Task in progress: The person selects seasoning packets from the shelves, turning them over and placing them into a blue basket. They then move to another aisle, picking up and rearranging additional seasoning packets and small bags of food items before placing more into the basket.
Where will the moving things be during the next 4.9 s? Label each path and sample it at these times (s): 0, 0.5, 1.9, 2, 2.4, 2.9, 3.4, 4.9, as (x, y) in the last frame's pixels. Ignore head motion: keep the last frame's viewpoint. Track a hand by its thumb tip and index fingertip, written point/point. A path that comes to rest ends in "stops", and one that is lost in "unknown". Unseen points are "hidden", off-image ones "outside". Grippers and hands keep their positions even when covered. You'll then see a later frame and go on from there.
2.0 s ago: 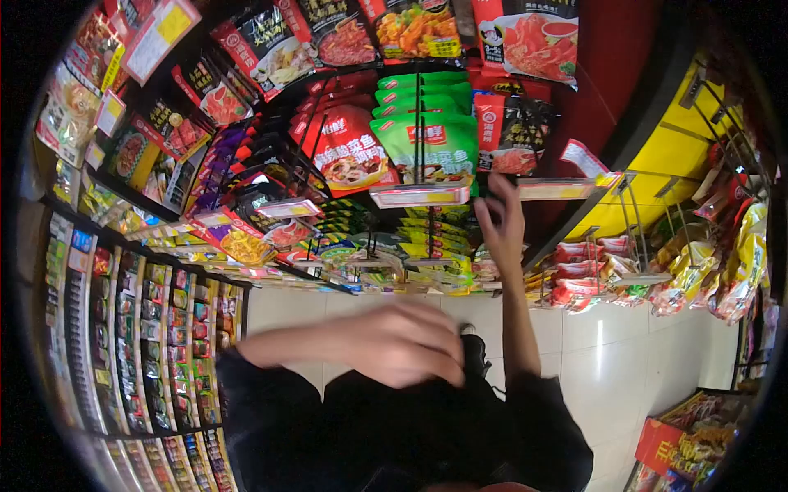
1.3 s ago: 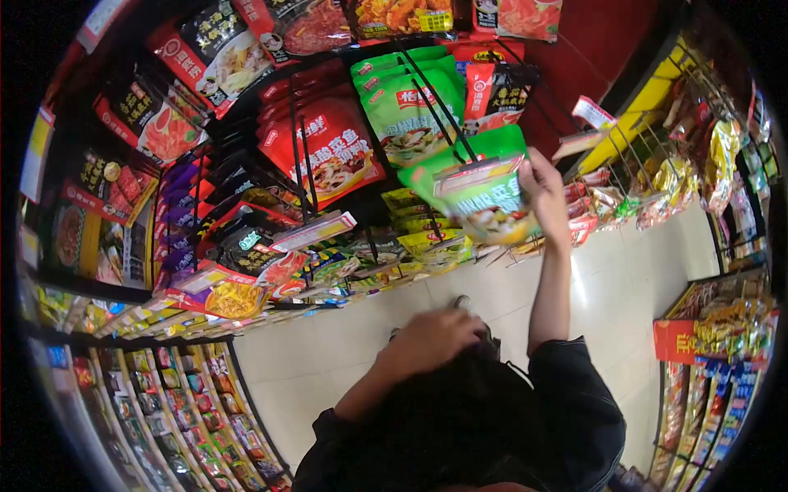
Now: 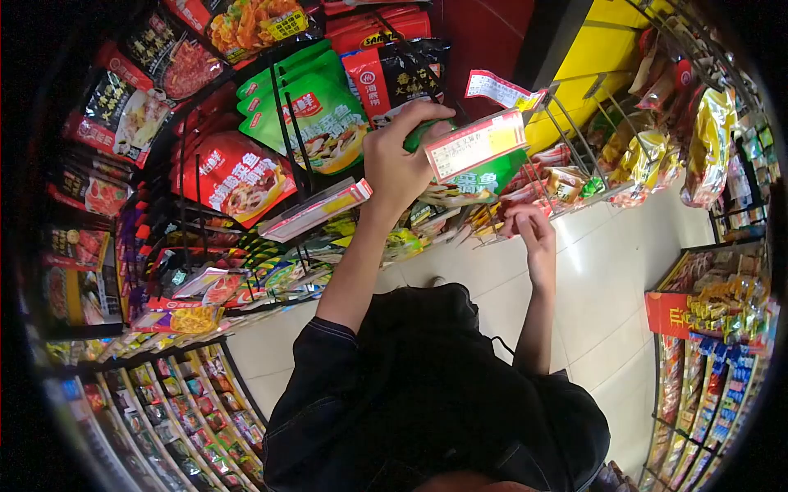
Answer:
green seasoning pouch: (465, 170) (441, 169) (452, 179) (451, 181) (422, 110) (359, 107) stops
red seasoning pouch: (236, 180) (236, 180) (236, 180) (236, 180) (236, 180) (236, 180) (237, 175) (292, 283)
left hand: (446, 127)/(443, 113) (440, 123)/(440, 114) (454, 139)/(443, 123) (449, 142)/(444, 124) (401, 78)/(397, 69) (350, 222)/(344, 208) (348, 359)/(351, 352) (295, 317)/(289, 307)
right hand: (520, 214)/(510, 214) (506, 224)/(497, 224) unknown

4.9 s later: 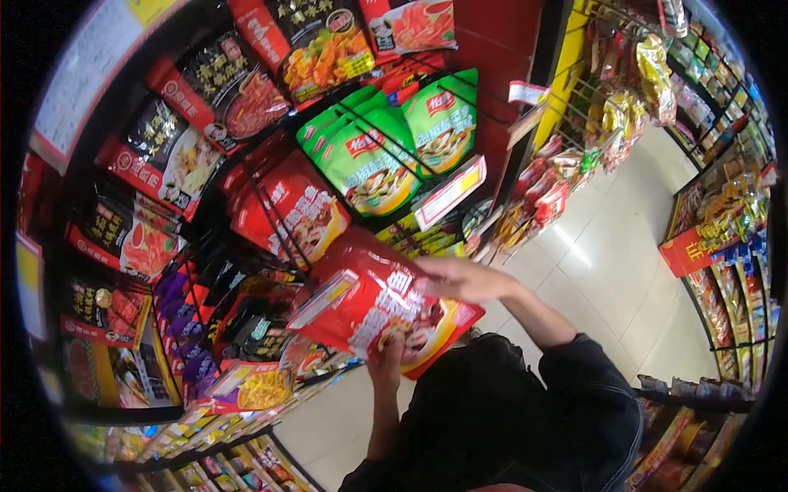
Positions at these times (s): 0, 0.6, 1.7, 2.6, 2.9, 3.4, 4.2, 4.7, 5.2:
red seasoning pouch: (388, 307) (501, 278) (517, 47) (490, 36) (537, 43) (538, 47) (414, 11) stops
left hand: (399, 340)/(392, 331) (502, 329)/(495, 297) (510, 59)/(478, 30) (486, 65)/(453, 47) (529, 84)/(498, 58) (538, 73)/(503, 55) (425, 179)/(437, 126) (413, 354)/(416, 348) (384, 371)/(388, 368)
right hand: (416, 288)/(404, 286) (542, 242)/(548, 212) outside outside (583, 5)/outside outside outside (551, 264)/(514, 263) (541, 402)/(529, 409)

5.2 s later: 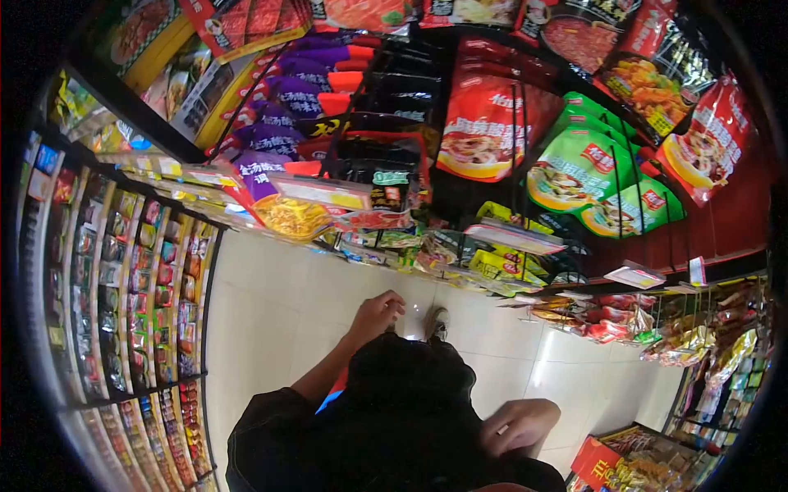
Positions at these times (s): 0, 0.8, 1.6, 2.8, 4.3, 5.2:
left hand: (397, 304)/(400, 306) (358, 314)/(365, 316) (363, 313)/(370, 314) (366, 318)/(371, 319) (372, 238)/(363, 214) (365, 337)/(364, 314)
right hand: (500, 457)/(490, 454) (418, 470)/(404, 461) (410, 471)/(403, 465) (430, 490)/(433, 483) (398, 415)/(389, 401) (570, 231)/(570, 219)

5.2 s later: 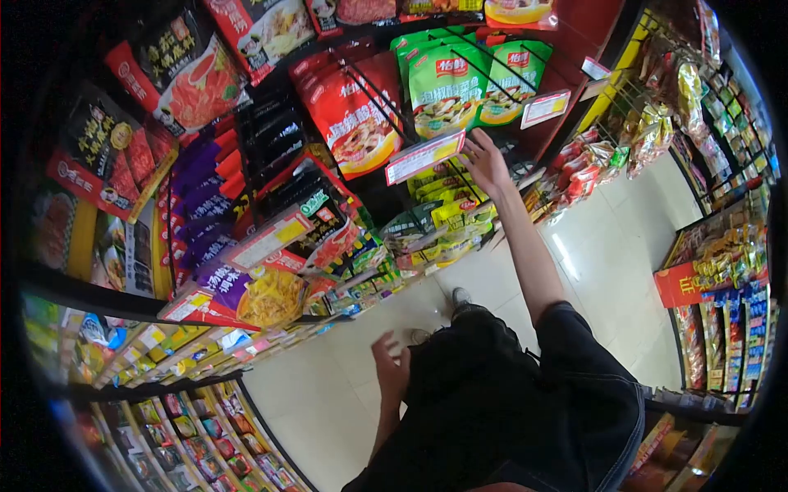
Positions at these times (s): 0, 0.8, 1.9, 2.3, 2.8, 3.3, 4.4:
green seasoning pouch: (446, 91) (491, 163) (560, 169) (586, 93) (567, 19) (575, 17) (456, 3)
left hand: (406, 349)/(390, 333) (440, 271)/(421, 241) (549, 267)/(538, 246) (609, 204)/(590, 184) (590, 104)/(556, 73) (596, 94)/(566, 73) (409, 212)/(384, 186)
right hand: (479, 135)/(473, 128) (495, 210)/(475, 203) (582, 183)/(592, 124) (614, 32)/outside outside outside outside

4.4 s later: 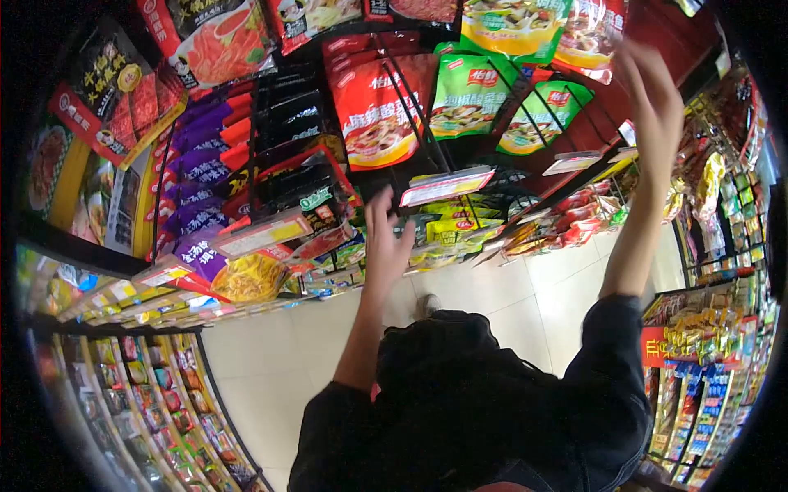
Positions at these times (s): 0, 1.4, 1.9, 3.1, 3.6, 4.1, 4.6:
red seasoning pouch: (382, 111) (412, 222) (430, 265) (466, 105) stops
purple and red seasoning packet: (232, 269) (232, 269) (232, 269) (232, 269) (232, 269) (232, 269) (222, 311)
left hand: (409, 223)/(390, 191) (375, 226)/(366, 211) (417, 278)/(389, 254) (486, 68)/(462, 62) (452, 233)/(431, 223) (241, 308)/(221, 314) (224, 332)/(223, 329)
right hand: (628, 59)/(619, 42) (507, 195)/(493, 152) (487, 232)/(477, 219) (545, 146)/(551, 132) (480, 239)/(477, 232) (406, 290)/(398, 286) (377, 314)/(369, 313)

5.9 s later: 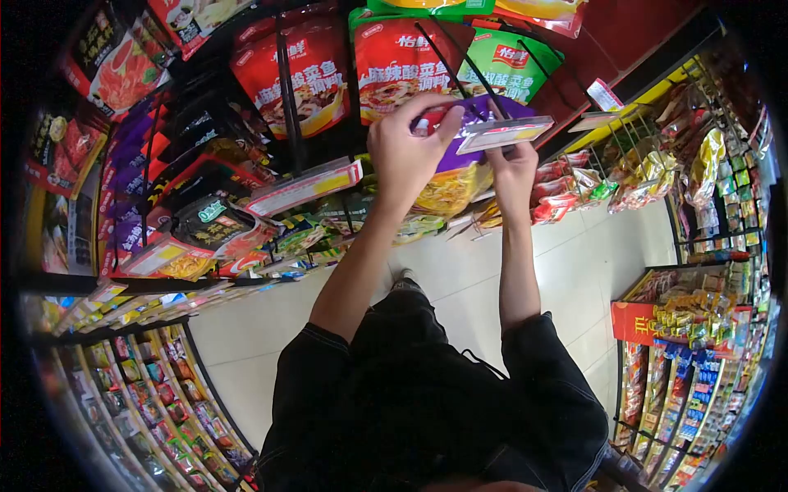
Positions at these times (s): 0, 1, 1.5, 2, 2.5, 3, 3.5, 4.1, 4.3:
purple and red seasoning packet: (453, 154) (395, 81) stops
purple and red seasoning packet: (154, 246) (154, 246) (154, 246) (164, 251) (171, 381) (328, 294) (349, 204) (332, 215) (317, 209)
left hand: (460, 117)/(447, 107) (287, 318)/(285, 315) (164, 297)/(154, 297) (176, 274)/(171, 274) (172, 398)/(168, 388) (311, 310)/(309, 297) (337, 334)/(337, 327) (316, 323)/(316, 319) (317, 323)/(317, 319)
right hand: (484, 133)/(489, 110) (385, 220)/(387, 214) (305, 289)/(299, 291) (343, 305)/(334, 306) (335, 315)/(320, 312) (326, 276)/(332, 252) (351, 167)/(356, 152) (332, 177)/(337, 161) (319, 176)/(327, 165)

